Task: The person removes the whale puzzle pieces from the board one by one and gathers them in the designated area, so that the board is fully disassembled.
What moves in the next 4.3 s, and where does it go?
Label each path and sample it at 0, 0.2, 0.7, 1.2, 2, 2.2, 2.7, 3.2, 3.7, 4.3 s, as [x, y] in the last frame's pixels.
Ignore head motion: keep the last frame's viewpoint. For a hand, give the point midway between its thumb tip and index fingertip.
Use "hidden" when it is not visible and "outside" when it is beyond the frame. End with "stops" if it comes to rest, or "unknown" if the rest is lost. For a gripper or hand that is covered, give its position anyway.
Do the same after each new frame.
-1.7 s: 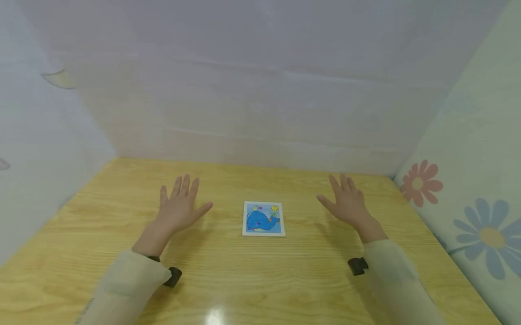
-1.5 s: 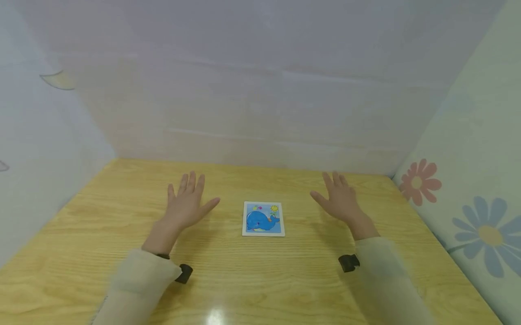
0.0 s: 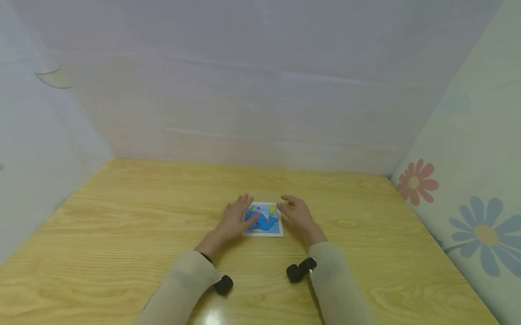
puzzle piece with yellow sun: [273, 209] [273, 209] [273, 209] [273, 209] [274, 210] [274, 210] [274, 209] [273, 208] [273, 208] [280, 201]
left hand: [250, 207] [255, 213] [260, 219] [264, 226] stops

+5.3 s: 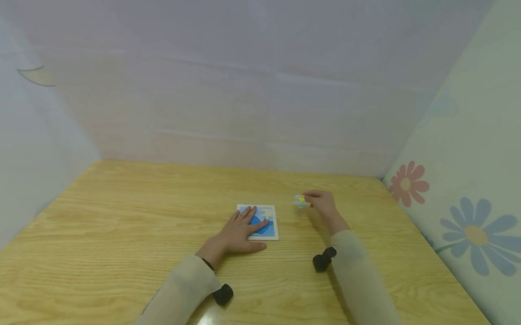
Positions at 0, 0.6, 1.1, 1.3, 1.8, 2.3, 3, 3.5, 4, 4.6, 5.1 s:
puzzle piece with yellow sun: [300, 200] [322, 201] [334, 204] [336, 204] [339, 209] stops
right hand: [298, 195] [319, 195] [330, 198] [333, 199] [335, 205] [335, 205] [312, 196] [284, 196] [267, 202] [259, 209] [259, 211]

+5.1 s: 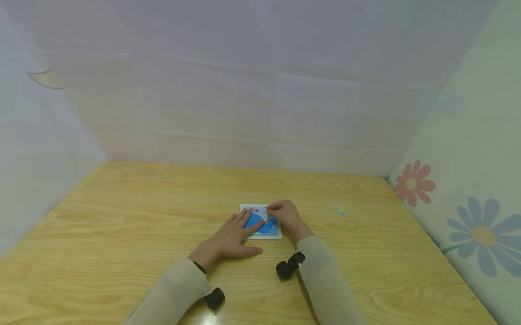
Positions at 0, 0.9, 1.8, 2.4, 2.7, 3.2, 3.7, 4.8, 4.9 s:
puzzle piece with pink spot: [260, 211] [259, 210] [261, 209] [263, 207] [264, 204] [277, 199] [300, 198] [323, 203] [323, 204]
right hand: [261, 211] [260, 211] [260, 210] [264, 206] [265, 204] [277, 199] [300, 197] [323, 202] [323, 203]

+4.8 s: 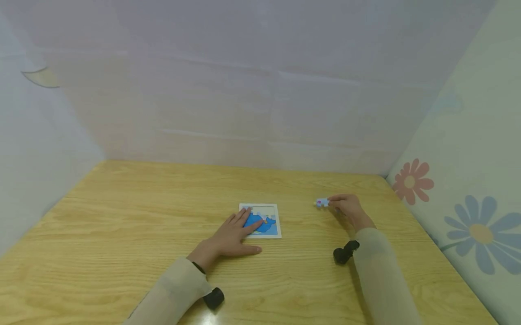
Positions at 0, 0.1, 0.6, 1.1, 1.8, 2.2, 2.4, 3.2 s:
right hand: [322, 201] [323, 202] [325, 206] [323, 207] [315, 199] [300, 195] [291, 195] [256, 200]

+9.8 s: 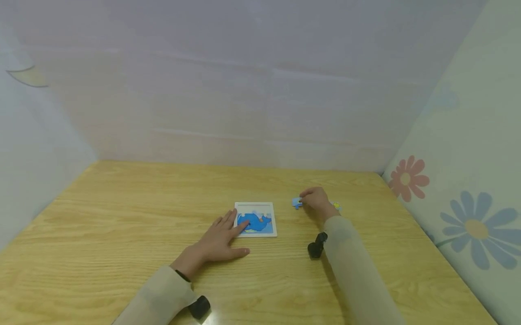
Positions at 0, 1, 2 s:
left hand: [242, 236] [243, 234] [252, 240]
right hand: [295, 199] [279, 201] [262, 217]

